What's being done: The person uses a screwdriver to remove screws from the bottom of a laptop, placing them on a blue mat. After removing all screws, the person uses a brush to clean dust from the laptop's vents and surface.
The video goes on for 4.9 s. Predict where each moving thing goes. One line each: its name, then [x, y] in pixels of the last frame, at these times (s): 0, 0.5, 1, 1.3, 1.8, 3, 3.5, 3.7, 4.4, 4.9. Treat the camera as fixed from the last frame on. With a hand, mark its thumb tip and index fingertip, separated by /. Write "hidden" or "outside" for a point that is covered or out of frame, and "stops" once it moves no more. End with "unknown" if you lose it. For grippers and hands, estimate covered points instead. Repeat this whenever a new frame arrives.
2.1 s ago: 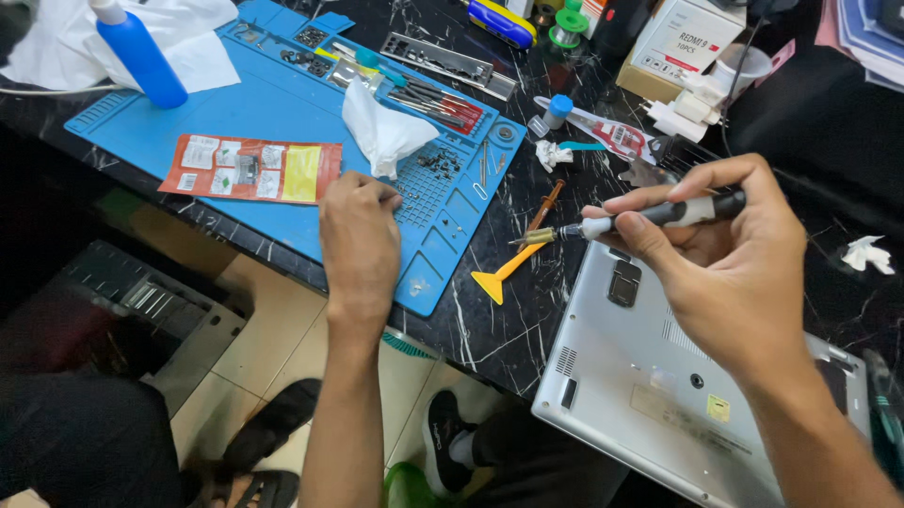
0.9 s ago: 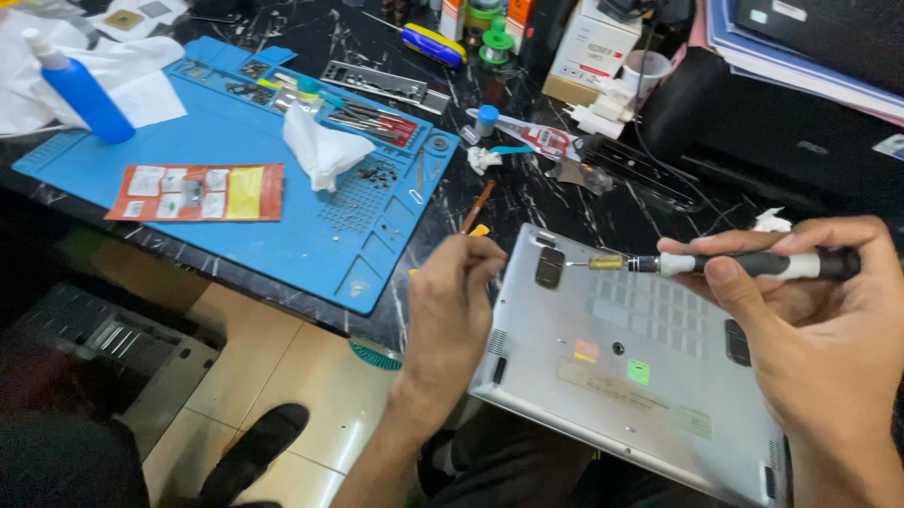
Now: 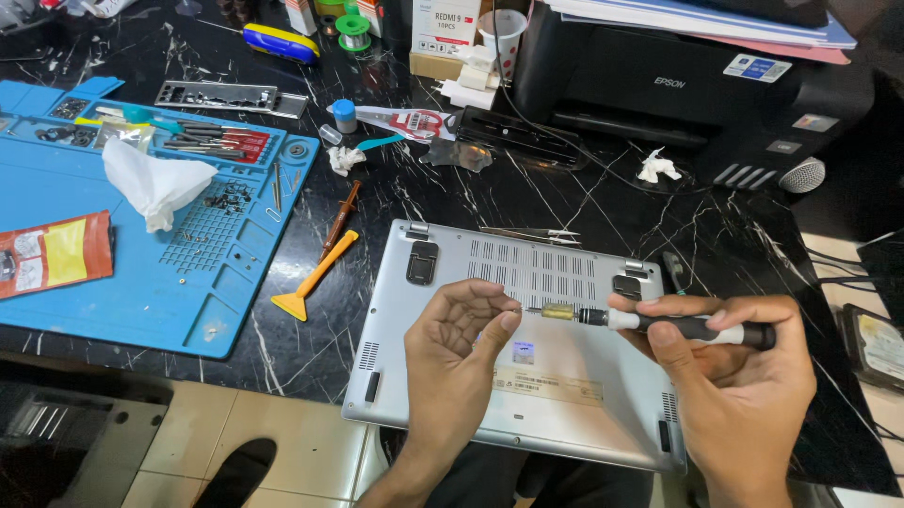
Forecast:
black and white precision screwdriver: [653, 323] [638, 318] [629, 315] [600, 315] [539, 306] [532, 298] [528, 289] [532, 286] [524, 299] [515, 306]
tiny metal screw: [518, 309] [514, 311] [507, 317] [500, 318] hidden hidden hidden hidden hidden hidden
left hand: [516, 312]/[502, 291] [508, 315]/[497, 299] [503, 320]/[498, 313] [491, 321]/[496, 314] [461, 354]/[500, 302] [481, 347]/[505, 313] [485, 350]/[500, 311] stops
right hand: [660, 321]/[714, 324] [648, 318]/[696, 316] [638, 315]/[686, 312] [590, 320]/[645, 317] [526, 311]/[544, 302] [509, 317]/[526, 307] [498, 312]/[526, 281] [490, 295]/[542, 267] [504, 306]/[518, 295] [504, 323]/[491, 297]

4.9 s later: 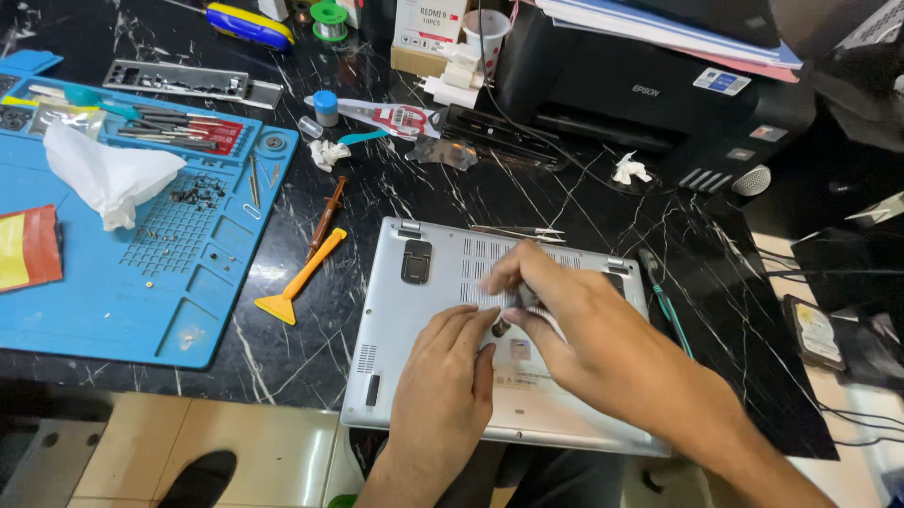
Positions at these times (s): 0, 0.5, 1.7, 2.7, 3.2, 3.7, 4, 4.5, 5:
black and white precision screwdriver: [523, 301] [532, 292] [523, 302] [228, 213] [219, 218] [496, 249] [696, 349] [756, 383] [765, 386]
tiny metal screw: hidden hidden hidden hidden hidden [363, 267] [560, 321] [634, 338] [654, 340]
left hand: [488, 348]/[496, 309] [488, 346]/[498, 310] [487, 347]/[496, 308] [141, 283]/[120, 267] [164, 256]/[153, 261] [353, 275]/[356, 276] [555, 326]/[539, 318] [631, 343]/[612, 331] [656, 346]/[620, 306]
right hand: [512, 318]/[498, 292] [511, 314]/[521, 277] [508, 309]/[522, 296] [228, 201]/[257, 185] [219, 212]/[246, 192] [509, 241]/[545, 236] [723, 343]/[767, 353] [791, 397]/[833, 403] [797, 401]/[830, 406]

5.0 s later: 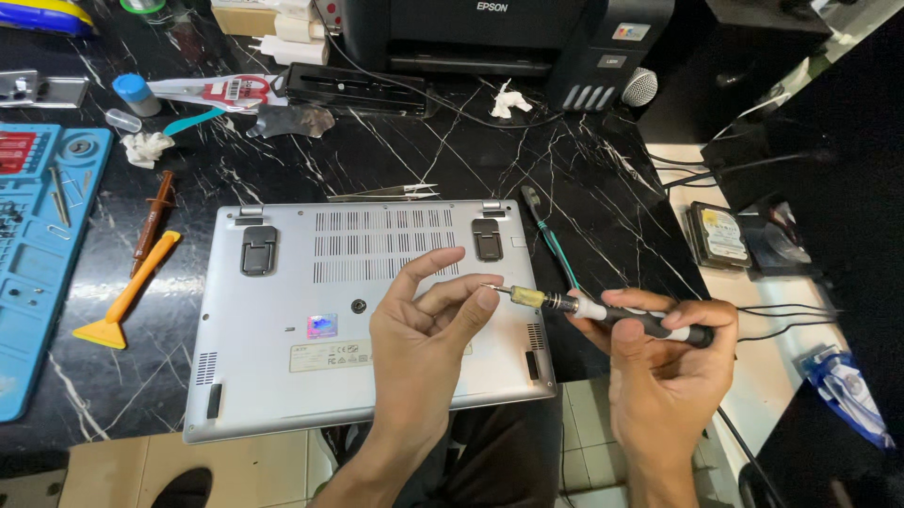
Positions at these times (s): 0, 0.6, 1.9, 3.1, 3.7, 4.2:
black and white precision screwdriver: [607, 313] [660, 271] [589, 276] [596, 268] [581, 283] [572, 305]
tiny metal screw: [494, 286] [543, 293] hidden hidden hidden hidden
left hand: [493, 293]/[465, 256] [511, 335]/[502, 276] [552, 359]/[532, 301] [553, 359]/[533, 300] [553, 358]/[532, 299] [505, 325]/[510, 303]
right hand: [630, 324]/[672, 321] [657, 272]/[719, 220] [583, 292]/[588, 275] [559, 278]/[602, 261] [566, 294]/[571, 279] [563, 314]/[587, 293]

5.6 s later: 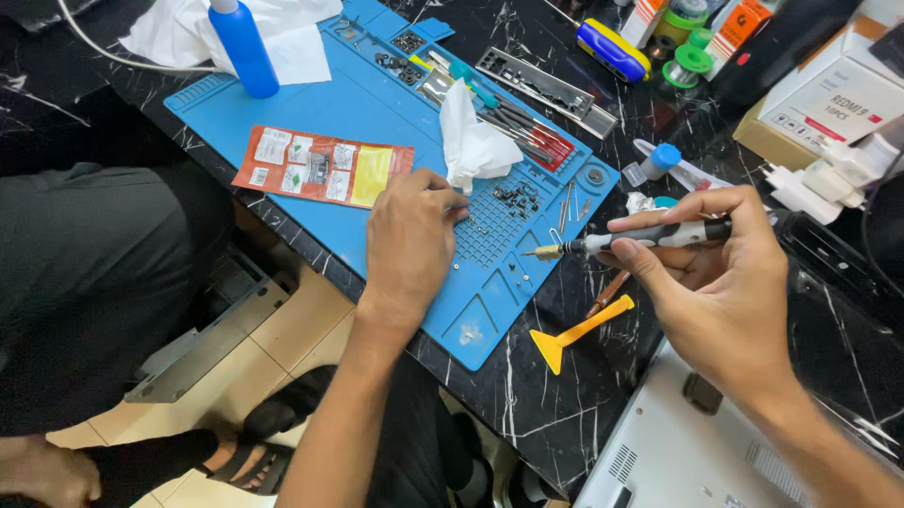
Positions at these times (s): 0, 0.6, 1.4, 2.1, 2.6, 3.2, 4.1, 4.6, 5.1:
black and white precision screwdriver: [636, 240] [709, 260] outside outside outside [888, 347] [816, 305] [822, 289] [804, 291]
tiny metal screw: hidden hidden [800, 441] outside outside [756, 349] hidden hidden hidden
left hand: [461, 210]/[464, 204] [503, 244]/[501, 244] [794, 432]/[779, 426] outside outside [716, 413]/[710, 315] [719, 410]/[699, 321] [720, 411]/[700, 328] [718, 411]/[702, 329]
right hand: [620, 244]/[673, 222] [698, 263]/[773, 247] outside outside outside [852, 351]/outside [747, 305]/[835, 296] [759, 298]/[825, 277] [752, 300]/[796, 284]

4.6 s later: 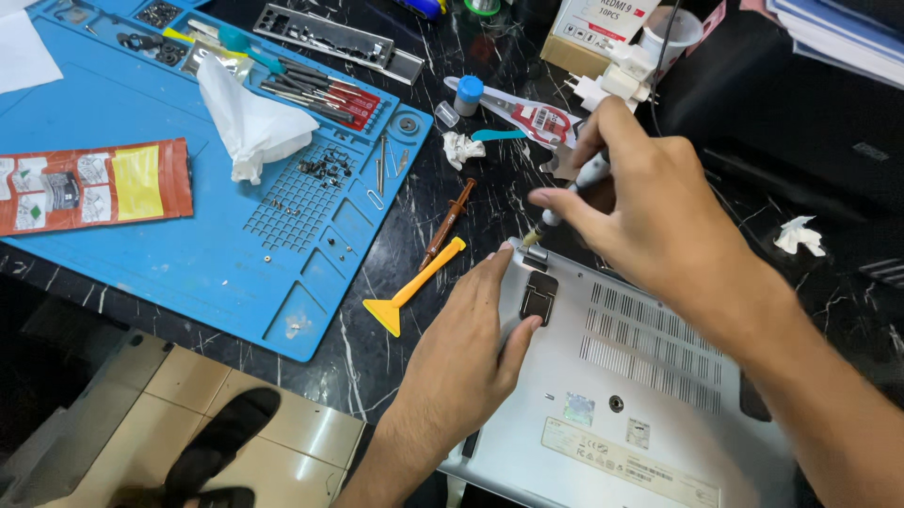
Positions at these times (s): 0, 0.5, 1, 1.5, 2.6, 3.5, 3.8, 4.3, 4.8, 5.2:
black and white precision screwdriver: [579, 182] [565, 188] [556, 200] [563, 201] [348, 164] [625, 275] outside outside outside [877, 458]
tiny metal screw: hidden hidden hidden hidden hidden hidden [662, 371] [736, 403] [714, 400] [688, 400]
left hand: [538, 321]/[509, 249] [535, 322]/[509, 250] [532, 321]/[508, 251] [532, 323]/[510, 253] [270, 201]/[275, 201] [424, 272]/[430, 271] [662, 378]/[653, 341] [718, 388]/[715, 369] [696, 386]/[686, 367] [678, 391]/[663, 365]
right hand: [536, 206]/[578, 170] [530, 209]/[556, 184] [543, 208]/[544, 191] [537, 224]/[553, 188] [343, 164]/[368, 148] [617, 257]/[702, 283] outside outside outside outside

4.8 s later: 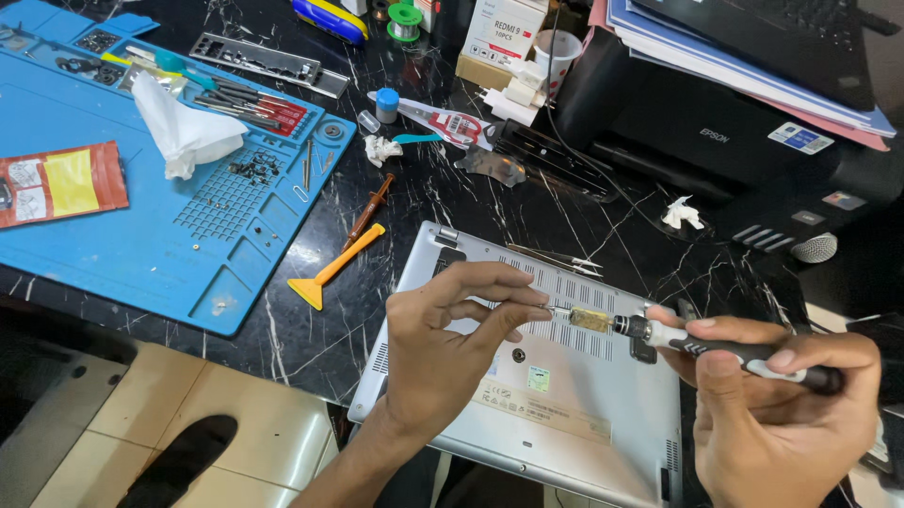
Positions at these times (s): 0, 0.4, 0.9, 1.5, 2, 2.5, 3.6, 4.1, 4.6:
black and white precision screwdriver: [695, 343] [670, 340] [627, 253] [540, 208] [511, 199] [509, 194] [514, 196] [516, 196] [516, 203]
tiny metal screw: [549, 309] [525, 308] [507, 267] [487, 248] hidden hidden hidden hidden hidden
left hand: [538, 301]/[526, 284] [518, 302]/[506, 283] [508, 271]/[497, 257] [438, 272]/[492, 228] [461, 282]/[485, 235] [482, 300]/[475, 248] stops
right hand: [717, 341]/[778, 359] [692, 340]/[754, 354] [632, 247]/[677, 237] [526, 215]/[550, 202] [511, 214]/[509, 199] [466, 210]/[518, 177] [477, 200]/[528, 178] [480, 206]/[530, 183] [488, 210]/[523, 190]

